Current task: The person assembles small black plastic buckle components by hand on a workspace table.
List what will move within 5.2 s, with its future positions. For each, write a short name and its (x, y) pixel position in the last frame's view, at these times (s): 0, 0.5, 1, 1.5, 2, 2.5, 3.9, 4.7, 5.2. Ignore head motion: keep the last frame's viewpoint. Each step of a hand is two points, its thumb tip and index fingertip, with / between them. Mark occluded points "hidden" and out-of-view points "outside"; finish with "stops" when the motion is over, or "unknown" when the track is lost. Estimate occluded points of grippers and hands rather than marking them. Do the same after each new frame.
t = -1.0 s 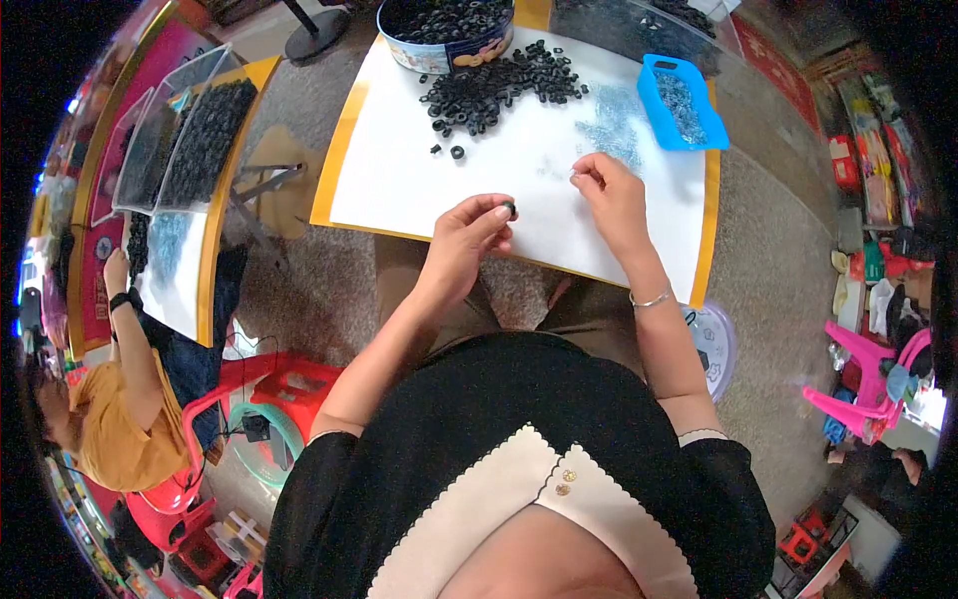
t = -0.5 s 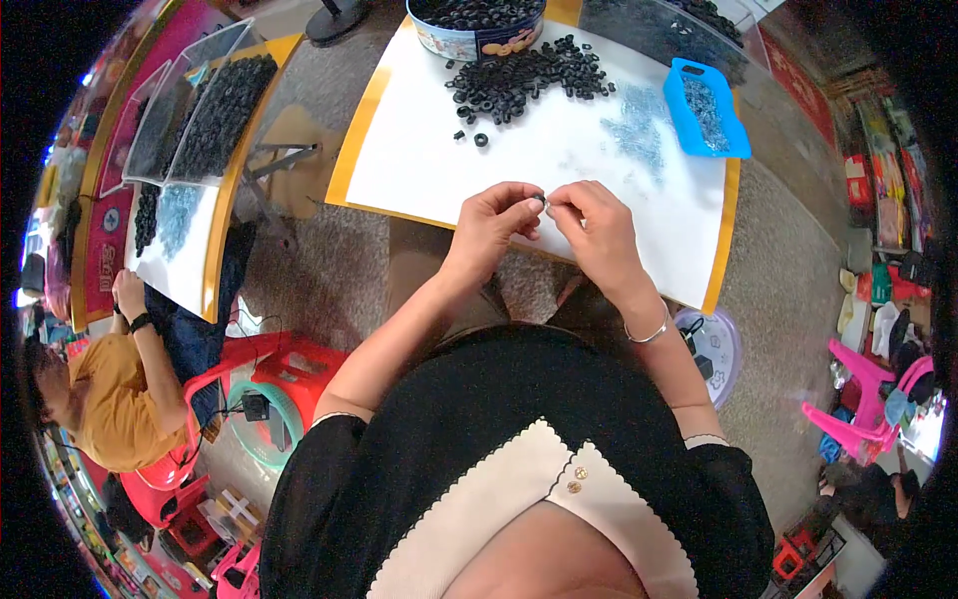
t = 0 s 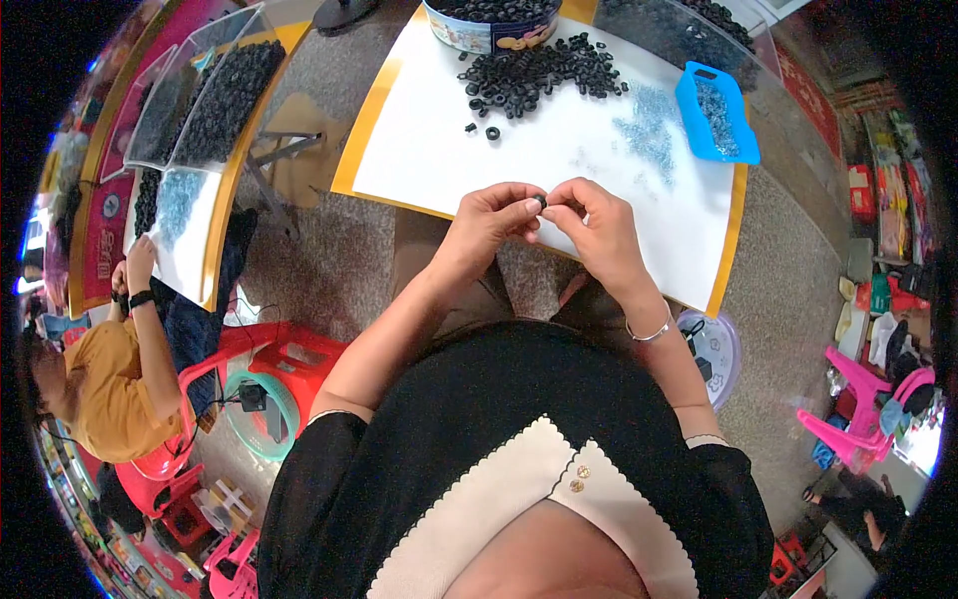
black plastic buckle ring: (540, 202) (526, 202) (484, 201) (467, 171) (493, 187) (501, 193) hidden hidden hidden
small black plastic buckle insert: (470, 127) (470, 127) (471, 129) (482, 165) (500, 191) hidden hidden hidden hidden
left hand: (536, 200)/(542, 196) (514, 200)/(534, 198) (471, 198)/(492, 193) (454, 171)/(470, 164) (484, 183)/(493, 179) (496, 189)/(502, 184) (530, 220)/(542, 228) (516, 162)/(558, 166) (484, 164)/(496, 168)
right hand: (555, 207)/(558, 204) (550, 183)/(550, 187) (480, 128)/(474, 122) (492, 170)/(489, 161) (514, 193)/(509, 184) (517, 196)/(513, 186) (524, 236)/(532, 208) (626, 90)/(624, 72) (580, 61)/(576, 47)

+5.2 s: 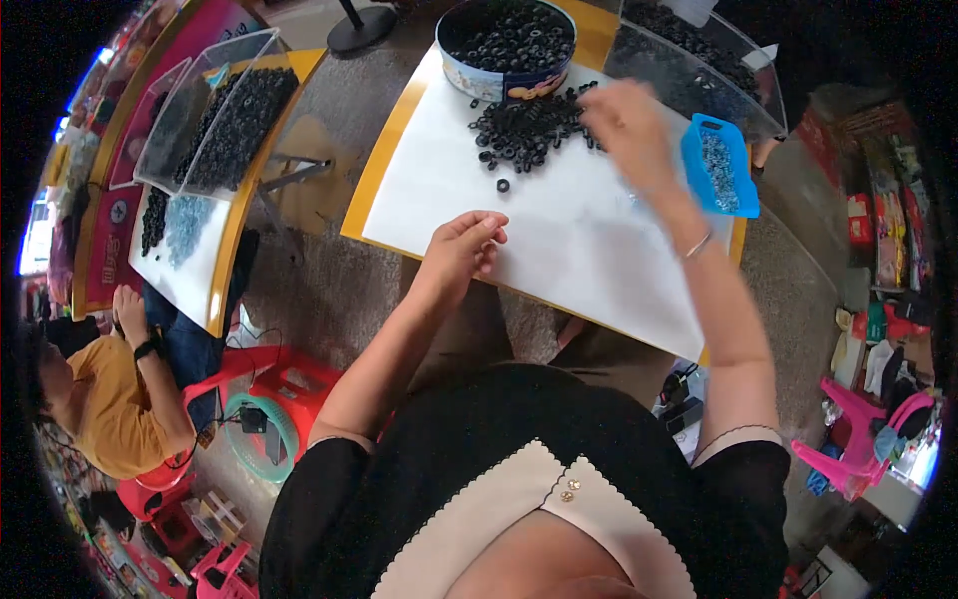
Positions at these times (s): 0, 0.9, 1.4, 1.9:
black plastic buckle ring: (503, 186) (518, 243) (548, 242) (547, 280)
left hand: (493, 219)/(504, 223) (512, 237)/(523, 237) (540, 233)/(552, 234) (554, 266)/(561, 273)
right hand: (591, 117)/(588, 102) (621, 232)/(623, 222) (600, 234)/(600, 231) (564, 270)/(573, 263)

